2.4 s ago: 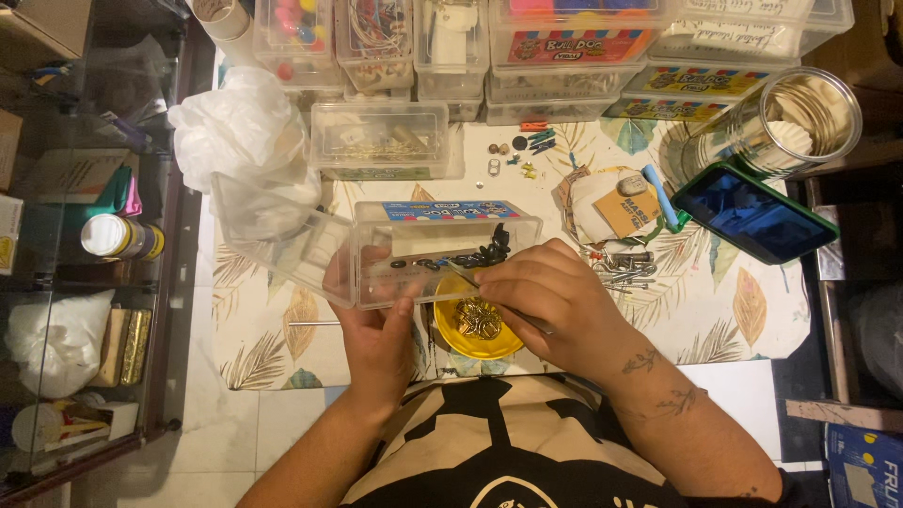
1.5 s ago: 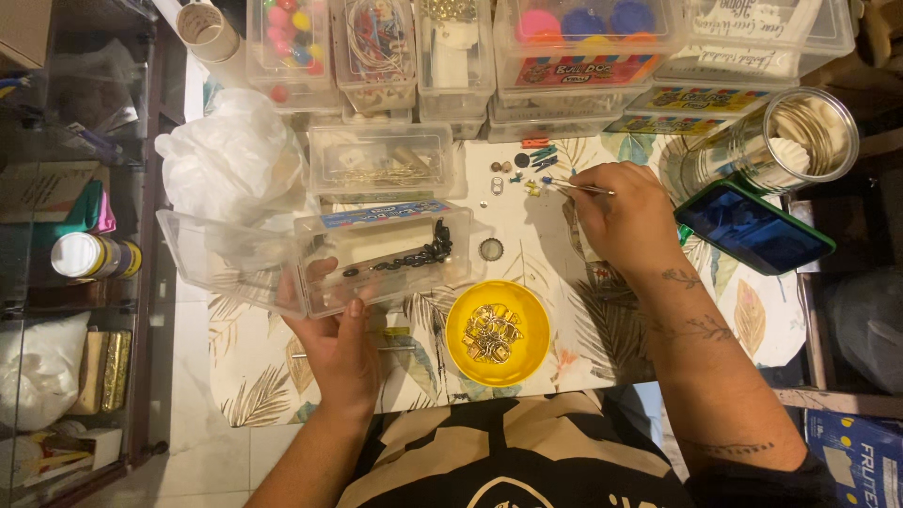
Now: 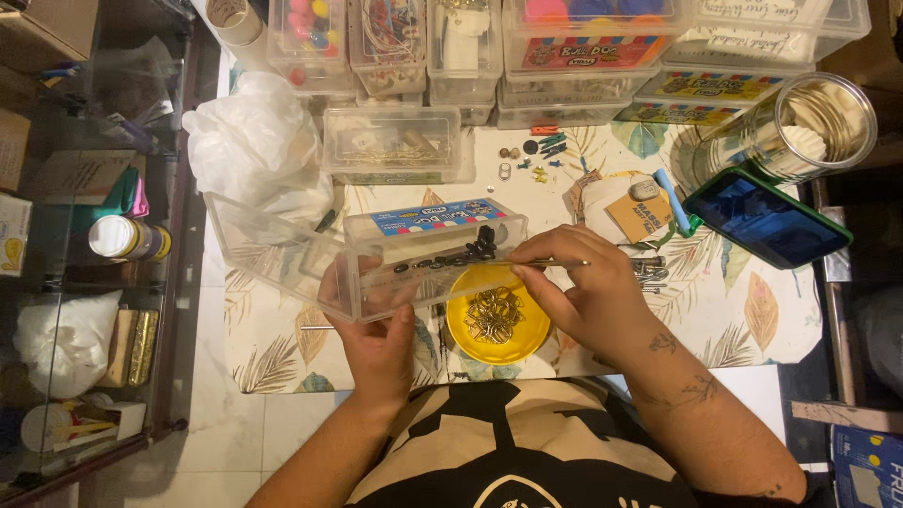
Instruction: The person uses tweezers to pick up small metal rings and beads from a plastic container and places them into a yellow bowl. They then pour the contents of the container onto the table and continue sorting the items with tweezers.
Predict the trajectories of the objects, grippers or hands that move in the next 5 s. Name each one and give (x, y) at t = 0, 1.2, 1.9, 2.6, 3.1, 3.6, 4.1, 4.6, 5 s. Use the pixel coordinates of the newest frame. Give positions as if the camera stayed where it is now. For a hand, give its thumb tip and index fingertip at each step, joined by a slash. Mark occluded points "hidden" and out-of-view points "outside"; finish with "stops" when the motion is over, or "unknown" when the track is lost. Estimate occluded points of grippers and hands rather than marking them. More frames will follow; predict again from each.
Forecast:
clear plastic box with blue label and hinged lid: (430, 255) (428, 256) (429, 259) (437, 266) (442, 264) (436, 260) (404, 251) (420, 244) (438, 241)
metal tweezers: (539, 262) (525, 286) (522, 313) (522, 292) (508, 284) (494, 295) (587, 264) (616, 165) (660, 169)
small dark blue clothespin: hidden hidden hidden hidden hidden (457, 263) (518, 223) (581, 150) (584, 150)
left hand: (411, 303)/(337, 261) (395, 302)/(334, 264) (396, 299)/(343, 258) (404, 315)/(344, 271) (414, 308)/(347, 266) (405, 299)/(343, 263) (372, 294)/(324, 262) (389, 280)/(341, 246) (412, 275)/(355, 242)
right hand: (517, 264)/(514, 261) (510, 285)/(508, 278) (505, 309)/(495, 304) (504, 297)/(500, 289) (493, 286)/(492, 281) (499, 305)/(492, 305) (592, 285)/(585, 287) (610, 163)/(608, 160) (647, 174)/(654, 161)

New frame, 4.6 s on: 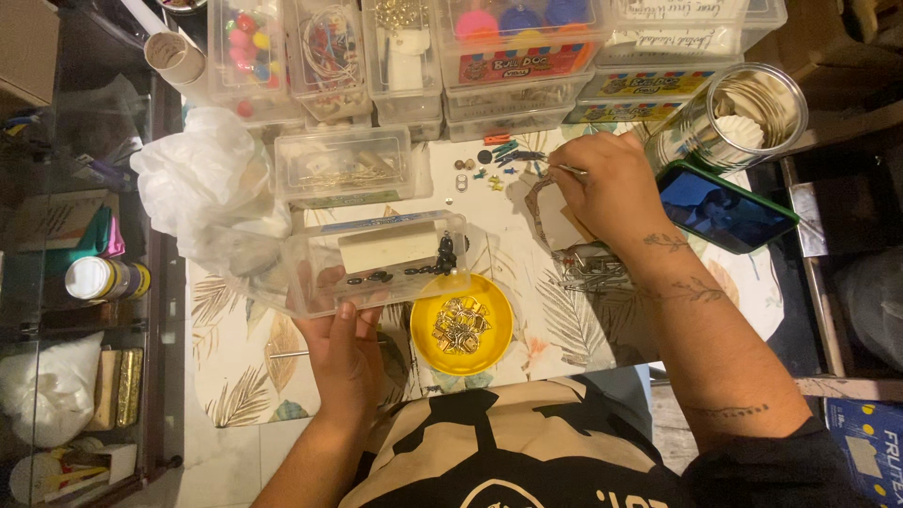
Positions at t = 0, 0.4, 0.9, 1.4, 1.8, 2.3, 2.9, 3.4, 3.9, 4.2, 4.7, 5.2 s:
clear plastic box with blue label and hinged lid: (378, 262) (397, 257) (408, 265) (409, 265) (408, 265) (410, 267) (422, 275) (427, 282) (424, 281) (422, 281) stops
metal tweezers: (564, 168) (599, 170) (505, 282) (524, 263) (516, 285) (516, 287) (544, 298) (538, 301) (535, 313) (530, 303) (521, 296) (532, 298)
bunch of black beads: (426, 264) (438, 257) (447, 265) (448, 266) (448, 267) (449, 269) (460, 277) (463, 281) (454, 283) (451, 283) stops
left hand: (348, 301)/(300, 271) (373, 294)/(315, 266) (385, 304)/(320, 269) (383, 305)/(330, 269) (388, 303)/(336, 270) (390, 303)/(333, 267) (399, 313)/(344, 276) (409, 324)/(345, 284) (400, 324)/(342, 287) (399, 324)/(341, 286) (397, 317)/(340, 284) (394, 318)/(341, 283)
right hand: (559, 166)/(556, 163) (588, 175)/(592, 162) (500, 286)/(494, 283) (508, 259)/(494, 263) (503, 283)/(493, 285) (497, 288)/(491, 290) (530, 293)/(519, 291) (529, 298)/(520, 300) (523, 308)/(512, 308) (515, 302)/(506, 302) (508, 301)/(506, 297) (515, 296)/(512, 298)

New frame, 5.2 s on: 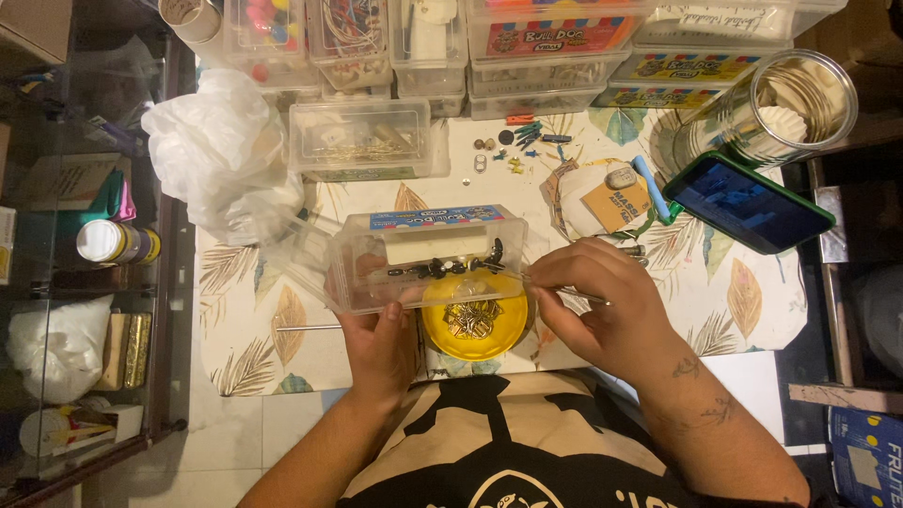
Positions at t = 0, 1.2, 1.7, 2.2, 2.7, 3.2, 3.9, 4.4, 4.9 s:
clear plastic box with blue label and hinged lid: (430, 257) (390, 229) (423, 206) (409, 217) (411, 228) (420, 237) (358, 235) (340, 237) (356, 243)
metal tweezers: (550, 285) (636, 315) (625, 298) (591, 279) (531, 248) (521, 241) (529, 228) (539, 227) (537, 258)
bunch of black beads: (460, 265) (411, 239) (448, 217) (431, 221) (441, 232) (444, 239) (391, 235) (373, 234) (389, 245)
left hand: (404, 298)/(352, 258) (361, 276)/(297, 239) (392, 245)/(325, 199) (380, 258)/(312, 212) (381, 275)/(312, 225) (389, 286)/(323, 234) (334, 279)/(265, 244) (319, 280)/(248, 247) (329, 280)/(274, 254)
right hand: (532, 282)/(530, 285) (617, 314)/(636, 310) (606, 301)/(623, 295) (576, 277)/(586, 270) (516, 255)/(530, 238) (506, 246)/(521, 234) (526, 228)/(534, 222) (528, 227)/(535, 220) (521, 255)/(529, 246)

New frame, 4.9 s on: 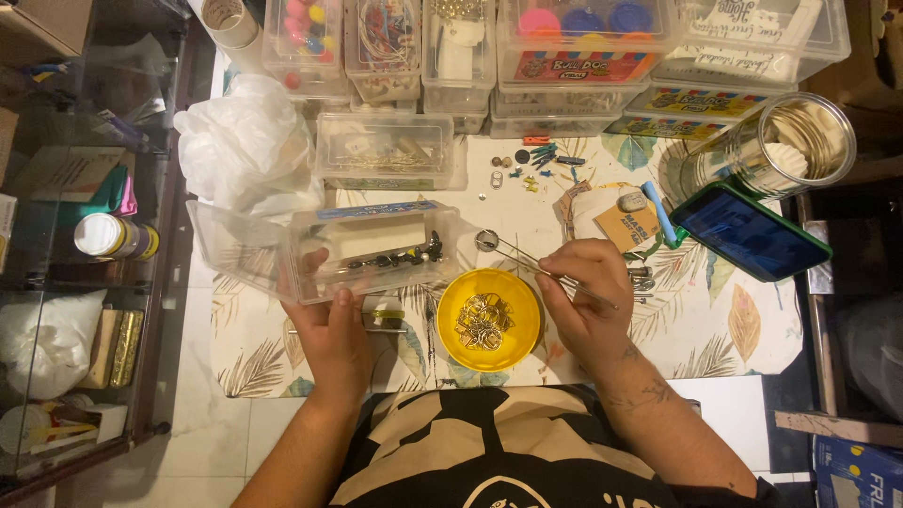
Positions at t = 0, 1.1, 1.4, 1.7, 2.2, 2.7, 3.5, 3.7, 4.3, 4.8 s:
clear plastic box with blue label and hinged lid: (375, 251) (408, 240) (439, 213) (470, 196) (469, 183) (481, 194) (479, 197) (472, 197) (503, 209) (501, 210)
metal tweezers: (553, 275) (545, 268) (537, 245) (550, 233) (545, 225) (517, 231) (534, 226) (537, 230) (561, 261) (570, 254)
bunch of black beads: (406, 255) (429, 240) (457, 220) (483, 208) (498, 199) (504, 215) (509, 226) (515, 231) stops
left hand: (348, 286)/(294, 258) (386, 281)/(314, 236) (405, 255)/(346, 198) (441, 231)/(395, 168) (442, 220)/(412, 152) (451, 231)/(426, 157) (459, 230)/(434, 163) (457, 230)/(428, 161) (466, 244)/(451, 170) (454, 247)/(438, 175)
right hand: (537, 272)/(547, 263) (529, 271)/(531, 255) (532, 251)/(539, 233) (539, 230)/(532, 230) (540, 229)/(531, 229) (523, 240)/(505, 239) (536, 232)/(523, 227) (537, 237)/(525, 233) (548, 248)/(539, 242) (551, 241)/(545, 232)

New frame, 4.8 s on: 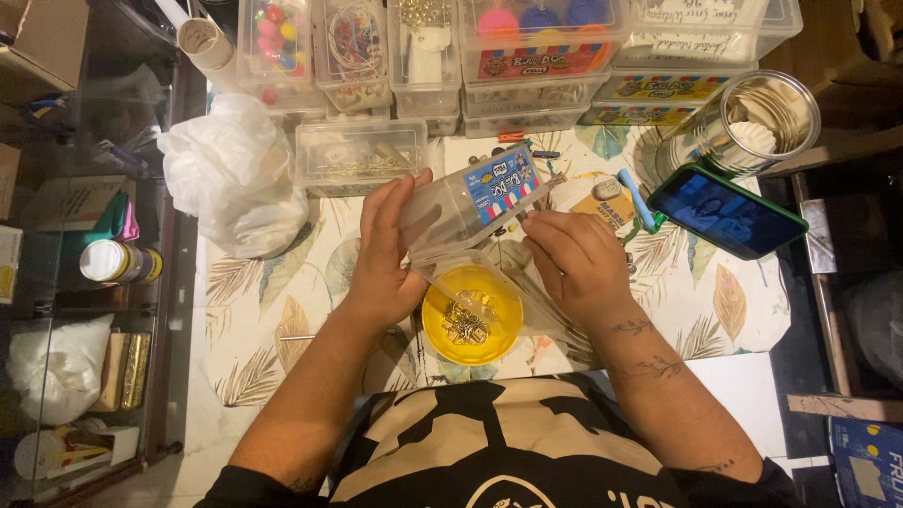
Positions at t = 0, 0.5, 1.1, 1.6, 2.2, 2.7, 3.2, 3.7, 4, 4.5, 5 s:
clear plastic box with blue label and hinged lid: (473, 205) (476, 212) (470, 199) (453, 194) (465, 208) (406, 171) (422, 184) (399, 211) (379, 238) (369, 239) (372, 247)
metal tweezers: (543, 243) (550, 247) (541, 244) (557, 249) (537, 237) (521, 228) (527, 202) (729, 288) (664, 300) (629, 291) (539, 243)
left hand: (432, 244)/(408, 174) (443, 247)/(422, 186) (433, 245)/(394, 176) (425, 236)/(395, 182) (424, 255)/(377, 194) (390, 232)/(301, 177) (311, 231)/(336, 179) (306, 263)/(305, 211) (289, 292)/(288, 247) (288, 292)/(284, 254) (300, 298)/(287, 254)
right hand: (525, 232)/(517, 223) (532, 239)/(534, 228) (519, 240)/(529, 234) (551, 251)/(555, 254) (509, 232)/(517, 227) (517, 240)/(512, 221) (516, 198)/(514, 155) (751, 250)/(721, 255) (727, 286)/(673, 290) (627, 294)/(631, 287) (529, 241)/(523, 232)

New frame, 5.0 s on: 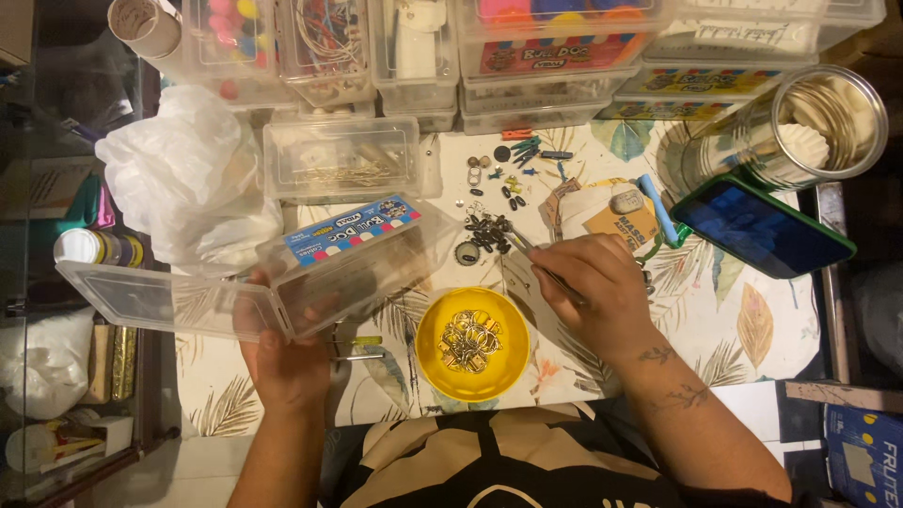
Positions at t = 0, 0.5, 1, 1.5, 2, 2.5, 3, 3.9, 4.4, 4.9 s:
metal tweezers: (546, 268) (559, 263) (546, 281) (564, 281) (576, 260) (569, 266) (549, 269) (535, 271) (549, 271) (546, 267)
right hand: (535, 265)/(528, 256) (548, 262)/(541, 253) (534, 275)/(530, 271) (551, 280)/(552, 276) (568, 260)/(569, 258) (563, 264)/(562, 259) (530, 273)/(529, 263) (528, 274)/(524, 266) (533, 263)/(532, 259) (527, 263)/(526, 257)

